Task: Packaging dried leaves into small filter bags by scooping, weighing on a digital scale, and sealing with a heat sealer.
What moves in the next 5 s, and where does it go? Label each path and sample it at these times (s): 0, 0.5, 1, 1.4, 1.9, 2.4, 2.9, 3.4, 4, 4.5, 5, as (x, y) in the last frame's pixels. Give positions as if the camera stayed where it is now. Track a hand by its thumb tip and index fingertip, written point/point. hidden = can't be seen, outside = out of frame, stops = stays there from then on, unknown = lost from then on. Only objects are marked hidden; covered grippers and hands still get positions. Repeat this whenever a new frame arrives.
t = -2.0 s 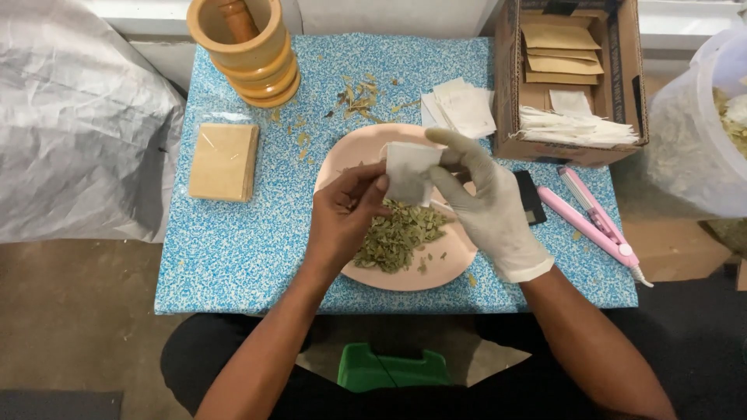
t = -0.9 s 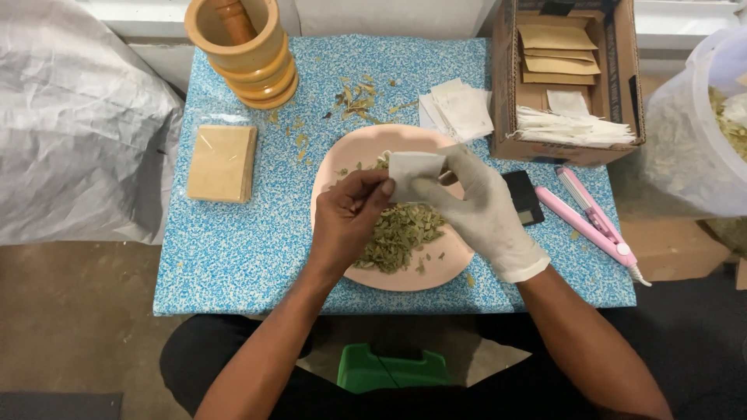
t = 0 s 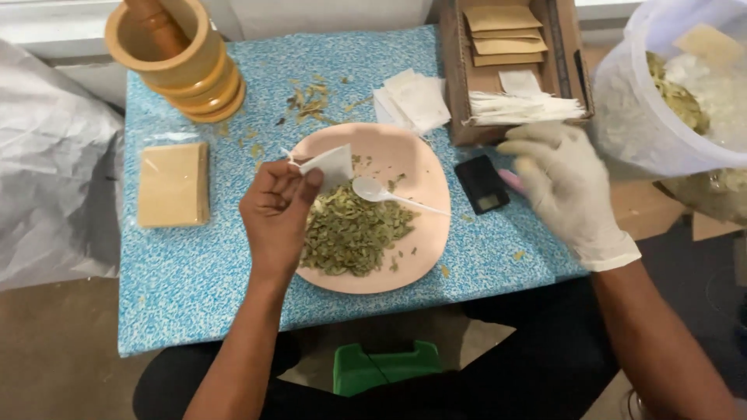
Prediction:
white filter bag: (330, 167) (326, 173) (326, 172) (325, 173) (322, 174) (373, 197) (422, 190) (522, 141) (484, 168) stops
left hand: (316, 176)/(304, 174) (307, 175)/(303, 171) (305, 175)/(300, 172) (304, 176)/(300, 170) (302, 177)/(298, 174) (365, 196)/(357, 192) (388, 203)/(382, 174) (272, 168)/(274, 155) (289, 167)/(293, 158) stops
right hand: (513, 161)/(502, 150) (535, 199)/(515, 196) (505, 215)/(498, 198) (510, 213)/(496, 204) (505, 207)/(497, 196) (401, 206)/(385, 145) (435, 187)/(434, 177) (541, 135)/(541, 128) (492, 167)/(497, 160) (489, 165)/(495, 155) (486, 171)/(493, 156)

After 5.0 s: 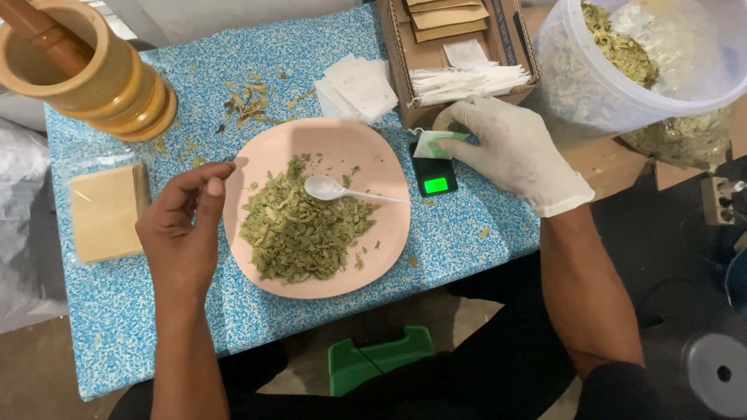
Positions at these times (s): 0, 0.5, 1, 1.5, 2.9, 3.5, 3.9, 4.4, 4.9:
white filter bag: (435, 145) (435, 146) (435, 145) (435, 145) (304, 195) (294, 186) (301, 187) (312, 191) (318, 193)
pink heat sealer: hidden hidden hidden hidden hidden (504, 168) (488, 180) (353, 183) (340, 180)
left hand: (219, 178)/(224, 168) (218, 179)/(222, 169) (219, 179)/(225, 170) (220, 179)/(225, 169) (306, 216)/(307, 190) (299, 208)/(257, 148) (299, 204)/(279, 154) (309, 209)/(291, 156) (315, 207)/(299, 157)
right hand: (436, 150)/(441, 132) (435, 150)/(440, 133) (436, 149)/(442, 134) (437, 147)/(442, 133) (393, 139)/(382, 116) (486, 182)/(510, 149) (484, 198)/(475, 167) (360, 206)/(340, 151) (344, 203)/(333, 159)

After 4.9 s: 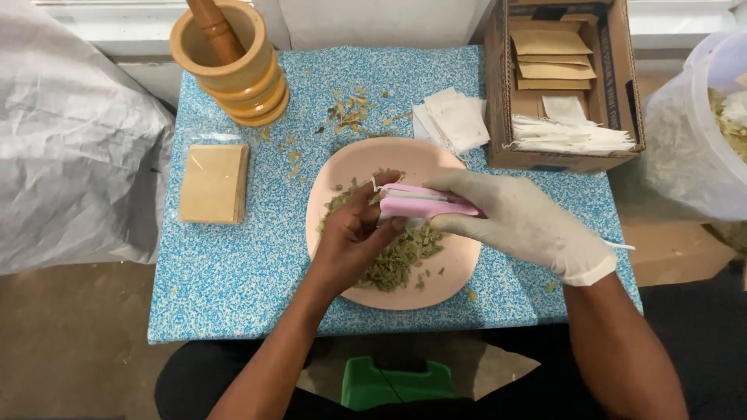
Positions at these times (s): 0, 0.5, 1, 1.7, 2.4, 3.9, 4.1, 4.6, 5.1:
left hand: (403, 223)/(398, 174) (405, 227)/(402, 180) (394, 220)/(397, 194) (389, 214)/(391, 184) (389, 209)/(387, 187) (381, 198)/(386, 187) stops
right hand: (434, 226)/(426, 182) (434, 221)/(425, 189) (431, 225)/(423, 191) (427, 221)/(421, 187) (433, 214)/(426, 174) (429, 206)/(420, 179) stops

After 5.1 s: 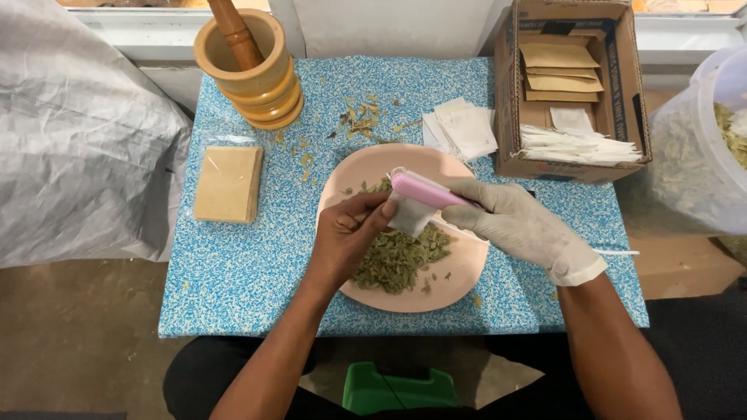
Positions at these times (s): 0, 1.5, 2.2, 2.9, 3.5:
white filter bag: (412, 210) (410, 212) (410, 211) (410, 212) (392, 191)
pink heat sealer: (447, 198) (444, 200) (444, 199) (445, 204) (562, 199)
left hand: (397, 201)/(400, 190) (398, 204)/(400, 194) (397, 201)/(402, 195) (395, 201)/(402, 194) (374, 196)/(379, 184)
right hand: (434, 211)/(429, 187) (436, 216)/(433, 182) (435, 218)/(434, 182) (438, 222)/(438, 183) (547, 221)/(552, 164)

